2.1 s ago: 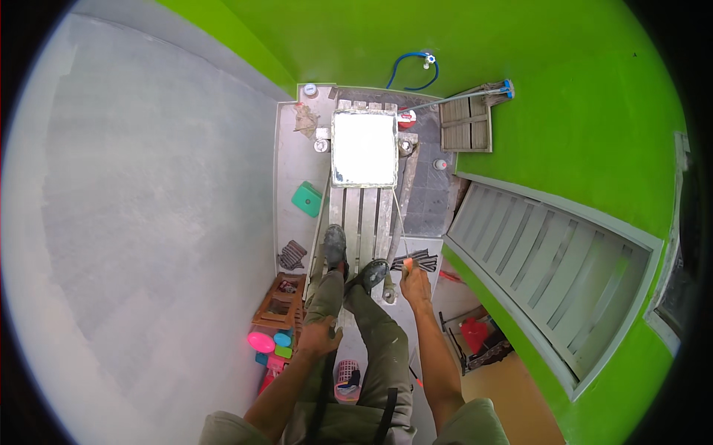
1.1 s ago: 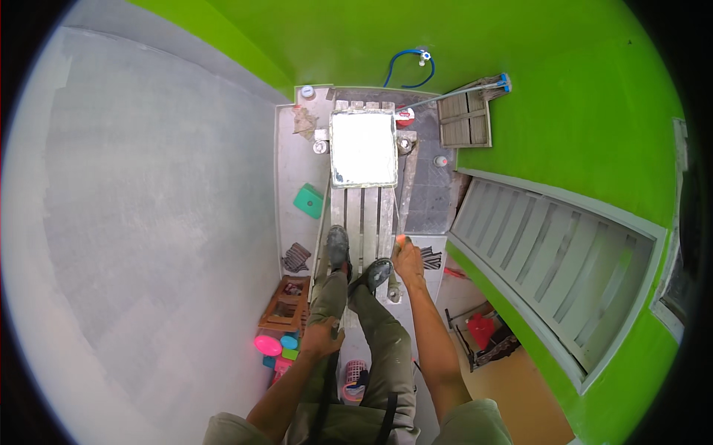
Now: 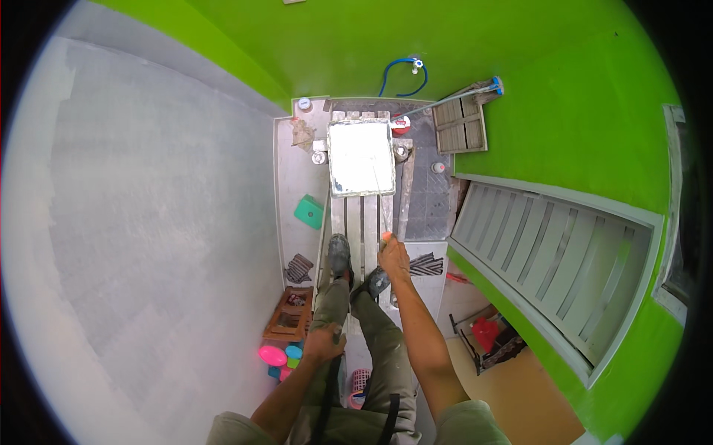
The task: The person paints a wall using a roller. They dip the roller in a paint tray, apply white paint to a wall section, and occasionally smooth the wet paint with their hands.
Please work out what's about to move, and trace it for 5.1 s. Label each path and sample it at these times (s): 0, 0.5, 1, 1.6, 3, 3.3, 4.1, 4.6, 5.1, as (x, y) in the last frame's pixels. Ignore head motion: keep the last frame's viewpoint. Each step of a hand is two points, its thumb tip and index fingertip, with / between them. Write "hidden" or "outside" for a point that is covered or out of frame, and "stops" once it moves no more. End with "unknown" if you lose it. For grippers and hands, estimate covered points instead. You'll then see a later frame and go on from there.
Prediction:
long-handled paint roller with orange grip: (379, 195) (391, 194) (386, 203) (380, 199) (526, 409) (544, 426) (565, 429) (571, 425) (567, 417)
left hand: (343, 334)/(335, 324) (344, 334)/(337, 323) (343, 333)/(336, 320) (344, 334)/(337, 323) (393, 317)/(396, 309) (373, 340)/(374, 332) (365, 342)/(368, 336) (366, 343)/(370, 338) (354, 341)/(357, 335)
right hand: (383, 243)/(389, 239) (395, 239)/(400, 238) (385, 249)/(391, 249) (381, 249)/(388, 247) (461, 422)/(458, 421) (499, 423)/(495, 423) (530, 419)/(525, 419) (533, 416)/(528, 416) (531, 406)/(527, 407)

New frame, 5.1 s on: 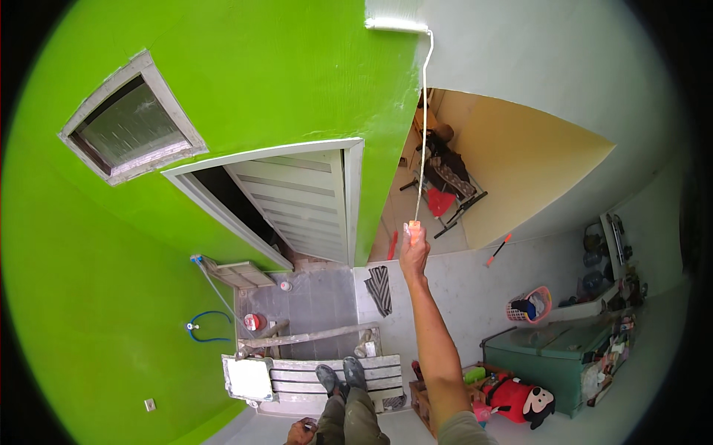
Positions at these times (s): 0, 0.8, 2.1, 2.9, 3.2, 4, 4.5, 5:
long-handled paint roller with orange grip: (424, 131) (412, 181) (407, 177) (442, 128) (438, 131) (429, 157) (448, 123) (427, 177)
right hand: (403, 227)/(411, 227) (396, 264)/(403, 263) (390, 263)/(398, 263) (416, 232)/(421, 235) (416, 228)/(422, 230) (411, 248)/(417, 248) (420, 236)/(425, 238) (408, 276)/(414, 276)

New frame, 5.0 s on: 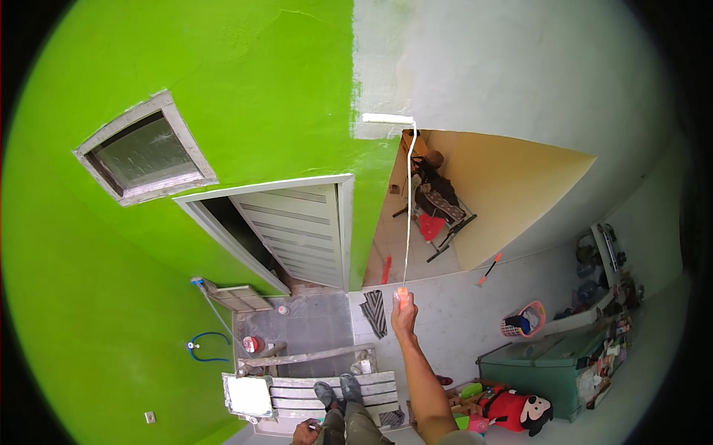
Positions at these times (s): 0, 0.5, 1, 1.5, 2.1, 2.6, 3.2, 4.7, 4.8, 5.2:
long-handled paint roller with orange grip: (409, 206) (407, 178) (405, 167) (401, 185) (394, 209) (403, 197) (385, 316) (239, 423) (238, 423) (241, 411)
left hand: (320, 427)/(320, 422) (317, 427)/(317, 424) (320, 429)/(319, 426) (320, 430)/(318, 422) (322, 429)/(320, 424) (320, 428)/(317, 422) (307, 416)/(306, 413) outside outside (265, 444)/(269, 443)
right hand: (394, 293)/(399, 293) (390, 270)/(396, 271) (389, 258)/(397, 257) (389, 273)/(397, 270) (384, 289)/(392, 288) (389, 282)/(395, 282) (395, 385)/(403, 383) (277, 421)/(282, 410) (276, 421)/(281, 410) (280, 414)/(284, 401)

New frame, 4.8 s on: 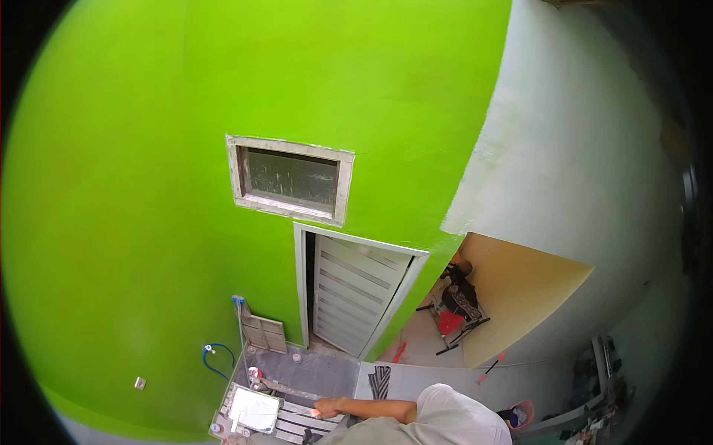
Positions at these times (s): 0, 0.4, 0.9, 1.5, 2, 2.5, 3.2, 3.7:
long-handled paint roller with orange grip: (274, 411) (281, 402) (278, 400) (404, 248) (574, 109) (573, 58) (557, 110) (546, 174)
left hand: outside outside outside (291, 439)/(289, 440) (306, 422)/(304, 424) (312, 418)/(310, 420) (315, 414)/(312, 417) (319, 411)/(316, 414)
right hand: (316, 416)/(321, 409) (321, 411)/(324, 403) (318, 408)/(322, 402) (420, 338)/(422, 331) (560, 161)/(558, 167) (569, 96)/(569, 112) (549, 157)/(547, 167) (521, 243)/(519, 244)

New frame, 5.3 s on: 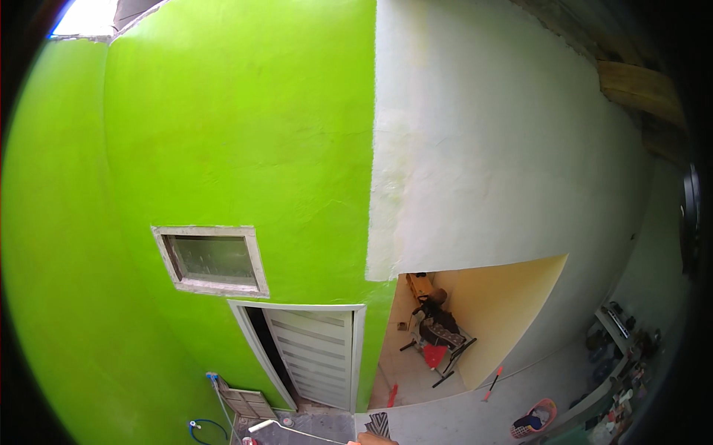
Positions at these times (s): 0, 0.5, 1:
long-handled paint roller with orange grip: (310, 435) (307, 443) outside

